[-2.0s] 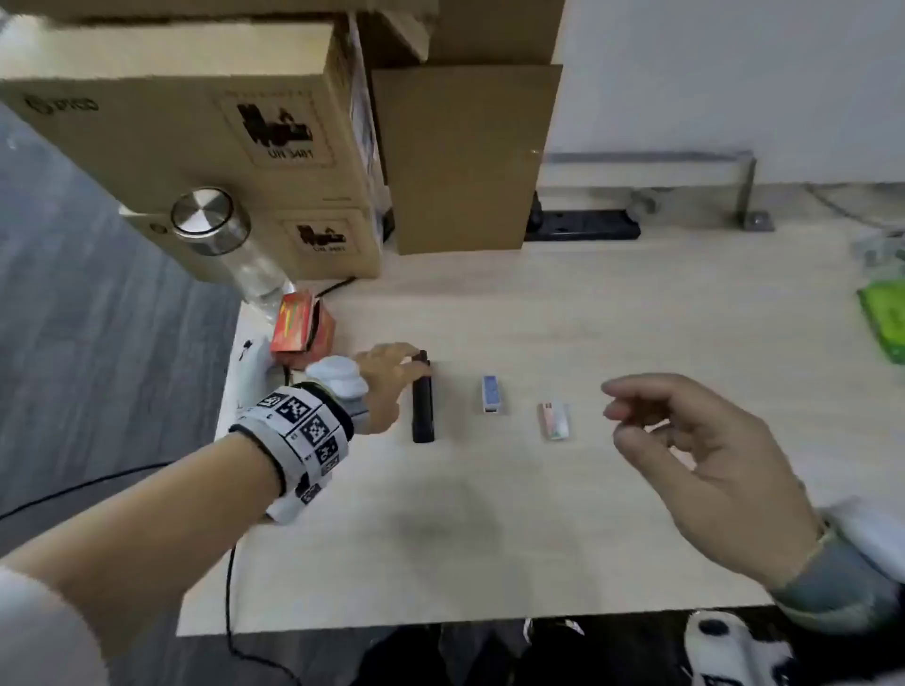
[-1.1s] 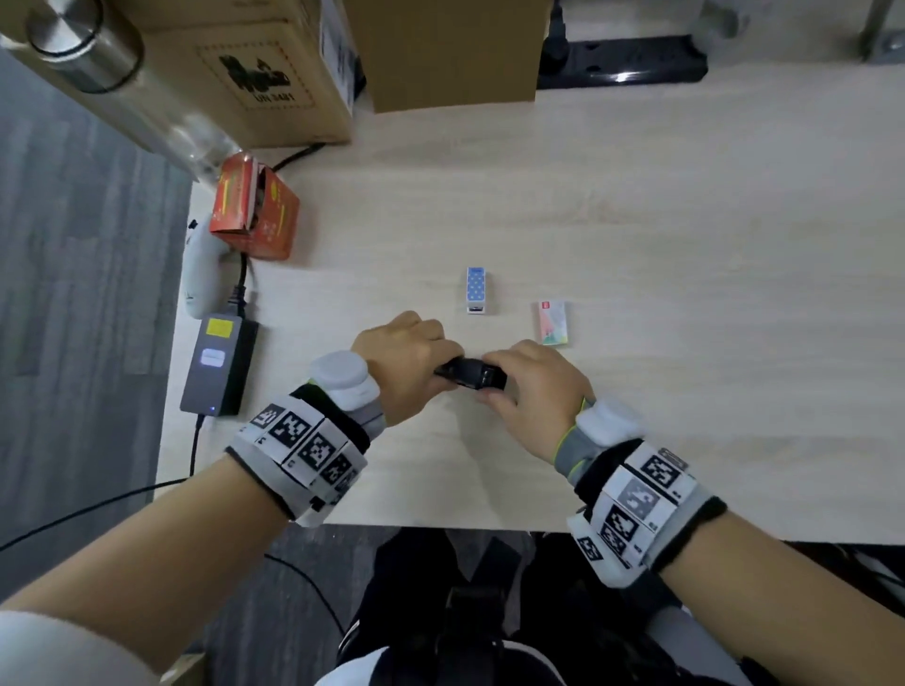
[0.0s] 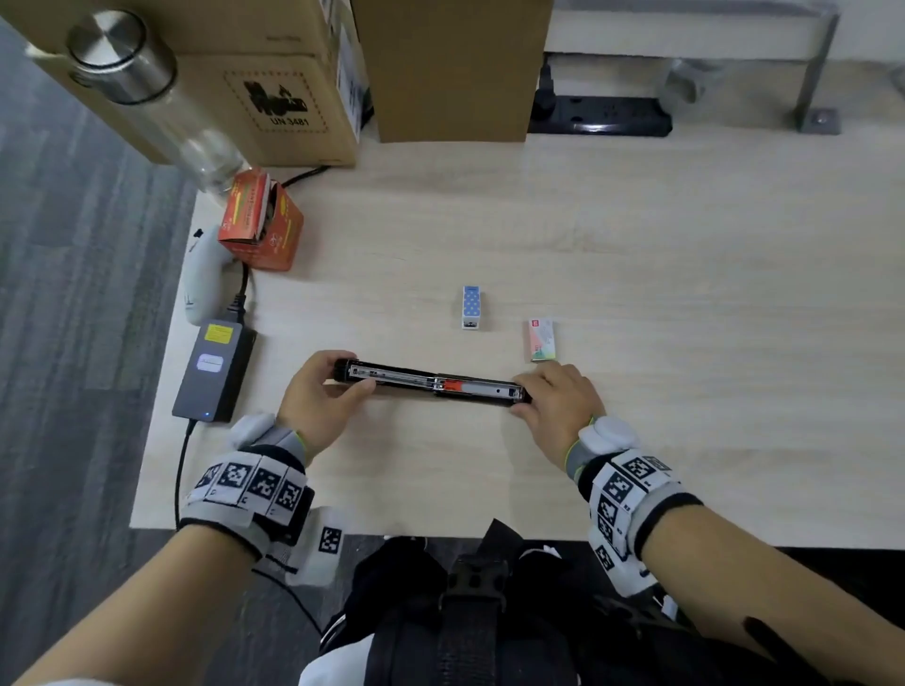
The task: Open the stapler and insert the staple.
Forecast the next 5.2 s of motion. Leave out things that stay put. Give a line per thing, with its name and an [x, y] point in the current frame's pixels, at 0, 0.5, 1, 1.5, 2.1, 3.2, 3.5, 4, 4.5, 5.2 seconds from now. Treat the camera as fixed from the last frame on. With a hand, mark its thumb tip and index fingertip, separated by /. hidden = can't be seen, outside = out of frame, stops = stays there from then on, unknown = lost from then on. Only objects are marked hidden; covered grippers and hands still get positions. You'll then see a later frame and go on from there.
small staple box: [540, 339] [540, 339] [538, 335] [517, 393] [471, 412] [458, 416] [453, 419] [454, 427] [459, 429] [450, 427]
left hand: [370, 380]/[357, 360] [398, 397]/[396, 365] [433, 401]/[436, 375] [462, 390]/[457, 355] [448, 404]/[443, 416] [428, 408]/[434, 418] [419, 411]/[420, 421] [433, 425]/[413, 412] [448, 443]/[446, 412] [445, 442]/[446, 415]
right hand: [516, 413]/[520, 391] [510, 399]/[524, 375] [533, 349]/[550, 318] [523, 411]/[519, 368] [473, 434]/[473, 390] [472, 437]/[479, 407] [478, 439]/[479, 408] [477, 444]/[475, 415] [482, 443]/[477, 415] [476, 434]/[465, 412]

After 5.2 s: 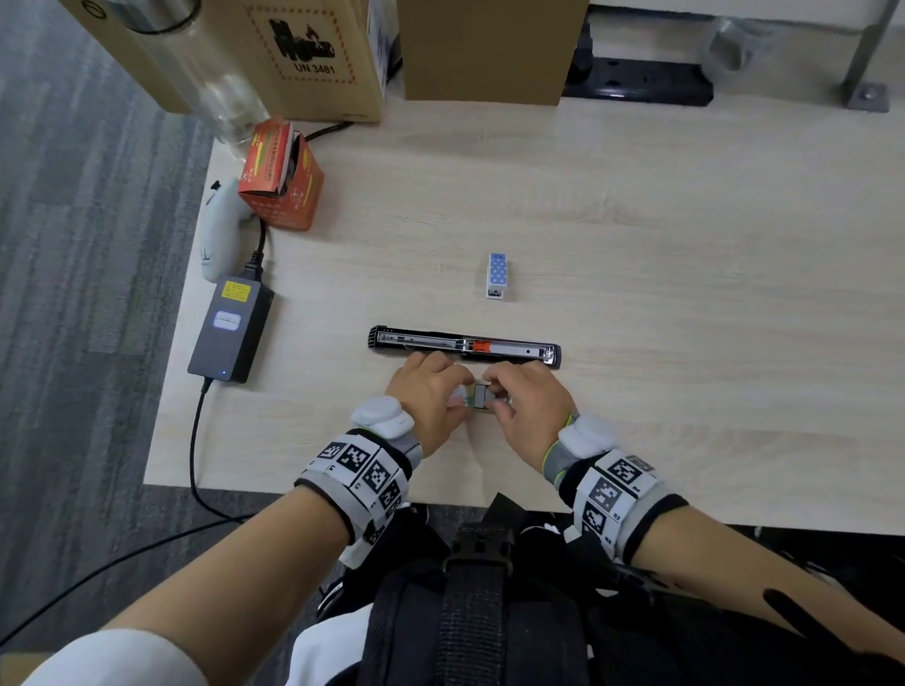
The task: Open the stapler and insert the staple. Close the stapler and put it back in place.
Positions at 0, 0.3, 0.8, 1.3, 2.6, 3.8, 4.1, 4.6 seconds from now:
left hand: [466, 412]/[468, 384] [469, 409]/[470, 382] [495, 364]/[491, 353] [502, 344]/[491, 339] [482, 351]/[485, 339] [485, 411]/[478, 386] stops
right hand: [499, 405]/[489, 381] [498, 402]/[486, 383] [509, 352]/[513, 333] [508, 355]/[505, 347] [516, 363]/[510, 354] [505, 407]/[500, 394] stops

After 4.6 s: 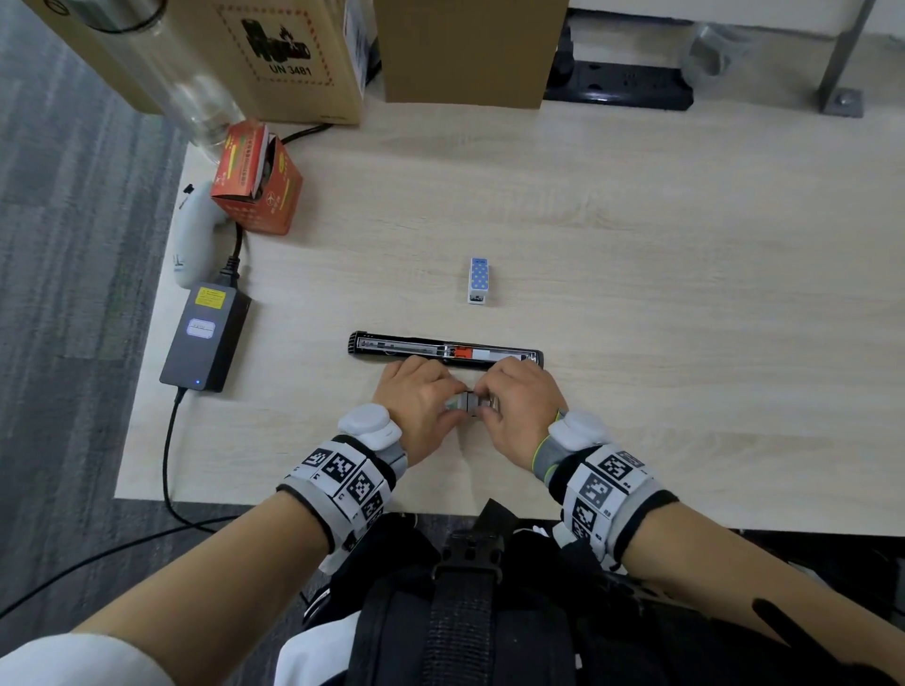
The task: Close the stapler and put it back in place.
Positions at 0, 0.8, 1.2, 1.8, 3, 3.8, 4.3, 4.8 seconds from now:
black stapler: [445, 351] [445, 351] [445, 351] [445, 351] [462, 353] [464, 355] [438, 350] [438, 350]
strip of staples: hidden hidden hidden [498, 375] [502, 354] stops
left hand: [464, 417]/[460, 395] [464, 419]/[457, 392] [467, 417]/[460, 392] [491, 383]/[493, 383] [469, 355]/[474, 348] [470, 358]/[474, 343] [470, 425]/[462, 388] [460, 416]/[464, 383]
right hand: [486, 413]/[479, 399] [490, 410]/[492, 408] [493, 405]/[501, 416] [507, 388]/[499, 373] [507, 363]/[507, 355] [511, 376]/[515, 364] [486, 414]/[485, 404] [490, 408]/[482, 406]

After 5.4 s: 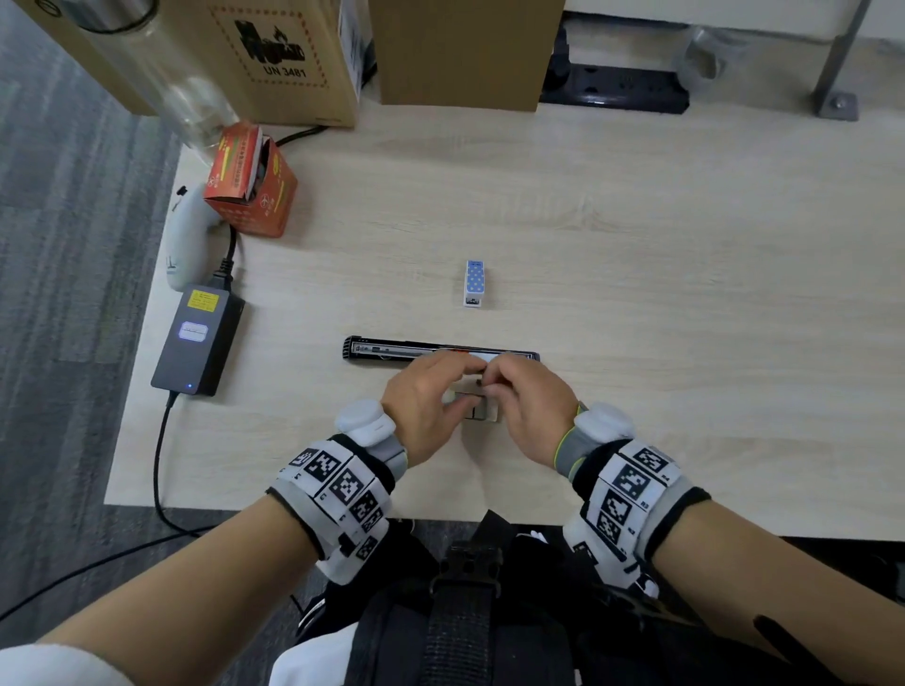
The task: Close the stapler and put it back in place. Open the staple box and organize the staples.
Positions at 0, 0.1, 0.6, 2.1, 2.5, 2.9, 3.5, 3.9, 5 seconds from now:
black stapler: [428, 349] [428, 349] [428, 349] [466, 358] [448, 357] [458, 356] [553, 368] [559, 370] [420, 259]
strip of staples: [479, 380] [479, 380] [502, 379] [507, 359] [511, 359] [515, 359] hidden hidden hidden
left hand: [474, 399]/[483, 366] [480, 392]/[488, 362] [501, 380]/[494, 375] [458, 364]/[463, 346] [421, 365]/[419, 334] [371, 354]/[375, 338] [522, 373]/[521, 353] [521, 370]/[517, 357] [378, 289]/[404, 287]
right hand: [493, 386]/[489, 389] [489, 384]/[490, 381] [498, 391]/[498, 379] [519, 380]/[511, 367] [528, 377]/[529, 350] [531, 374]/[533, 362] [559, 380]/[550, 363] [565, 378]/[558, 362] [548, 371]/[556, 353]

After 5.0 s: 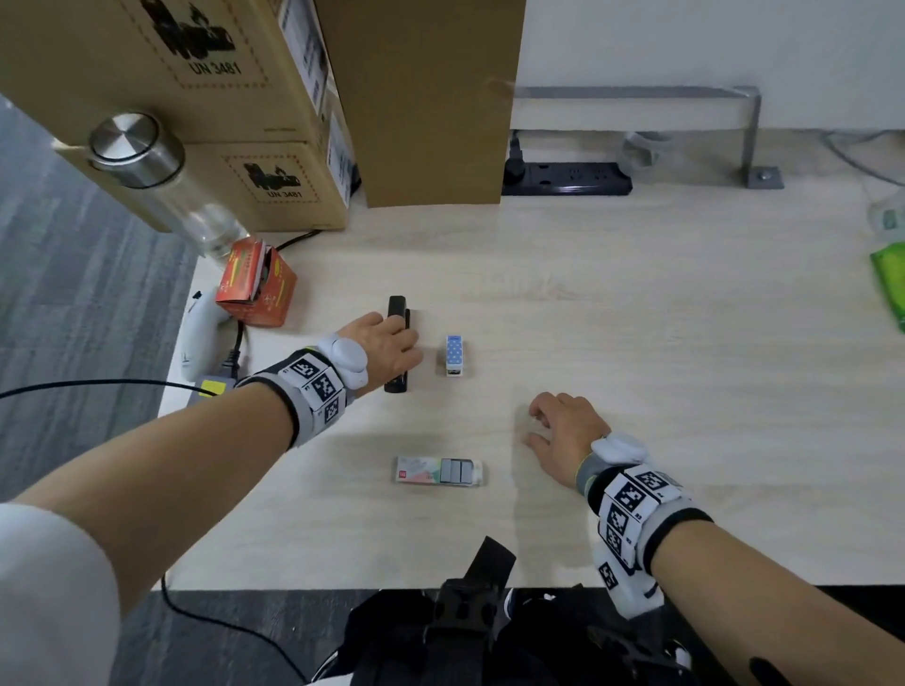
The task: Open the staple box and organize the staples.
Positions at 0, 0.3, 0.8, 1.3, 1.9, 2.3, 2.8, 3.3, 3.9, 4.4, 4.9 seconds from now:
blue dotted mini stapler: [454, 355] [454, 355] [461, 367] [452, 423] [458, 424] [443, 429] stops
small staple box: [437, 471] [437, 471] [437, 471] [437, 471] [437, 471] [437, 471] [437, 471] [454, 468] [445, 468] [442, 469] [456, 470]
left hand: [366, 368]/[390, 364] [373, 360]/[408, 351] [439, 365]/[461, 352] [455, 431]/[447, 429] [441, 430]/[445, 420] [425, 434]/[427, 422] [425, 498]/[433, 460] [430, 486]/[436, 458] stops
right hand: [526, 432]/[533, 415] [526, 430]/[533, 414] [526, 437]/[530, 414] [465, 431]/[464, 422] [476, 436]/[478, 428] [476, 439]/[475, 427] [464, 494]/[466, 453] [471, 485]/[471, 464] [459, 479]/[459, 467] [456, 480]/[456, 470] [501, 461]/[493, 450]

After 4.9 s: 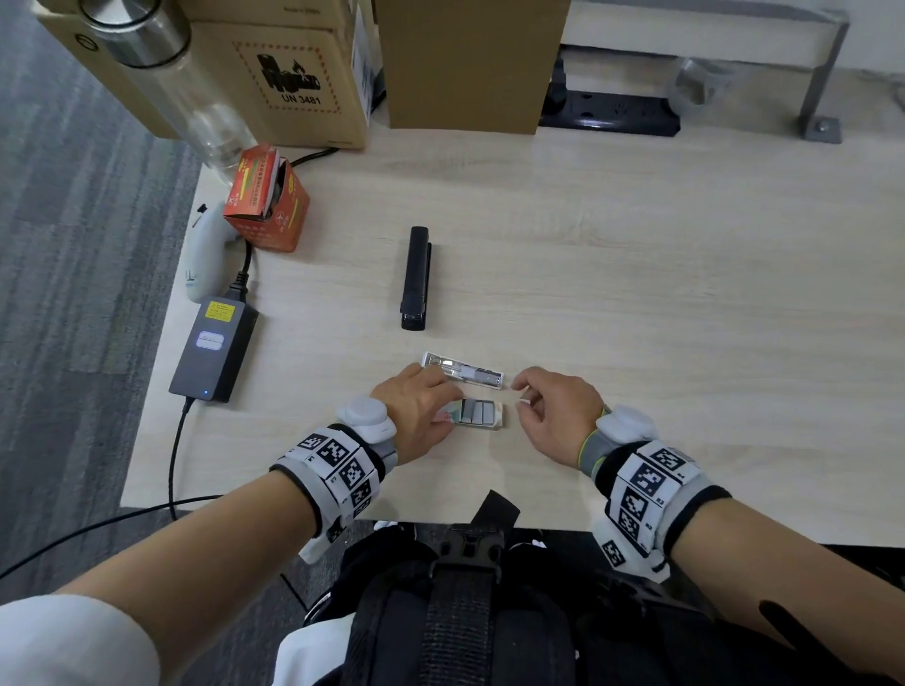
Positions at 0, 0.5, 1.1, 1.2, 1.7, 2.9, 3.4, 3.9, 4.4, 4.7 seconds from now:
blue dotted mini stapler: [464, 371] [464, 371] [464, 371] [464, 371] [466, 372] [463, 375] [462, 377] [460, 377] [487, 375] [499, 383]
strip of staples: [527, 396] [516, 417] [516, 401] [517, 398] [517, 384] [489, 373] [482, 377] [481, 380] hidden hidden
left hand: [449, 422]/[460, 396] [453, 425]/[461, 395] [469, 427]/[482, 400] [474, 426]/[484, 398] [437, 374]/[445, 340] [439, 381]/[442, 368] [440, 381]/[442, 368] [436, 380]/[444, 364] [490, 380]/[497, 359] [511, 389]/[513, 369]
right hand: [521, 406]/[513, 394] [514, 421]/[501, 418] [503, 423]/[490, 419] [503, 422]/[491, 418] [520, 387]/[516, 378] [492, 380]/[486, 372] [496, 373]/[491, 364] [494, 377]/[491, 369] [512, 385]/[502, 379] [535, 383]/[525, 377]

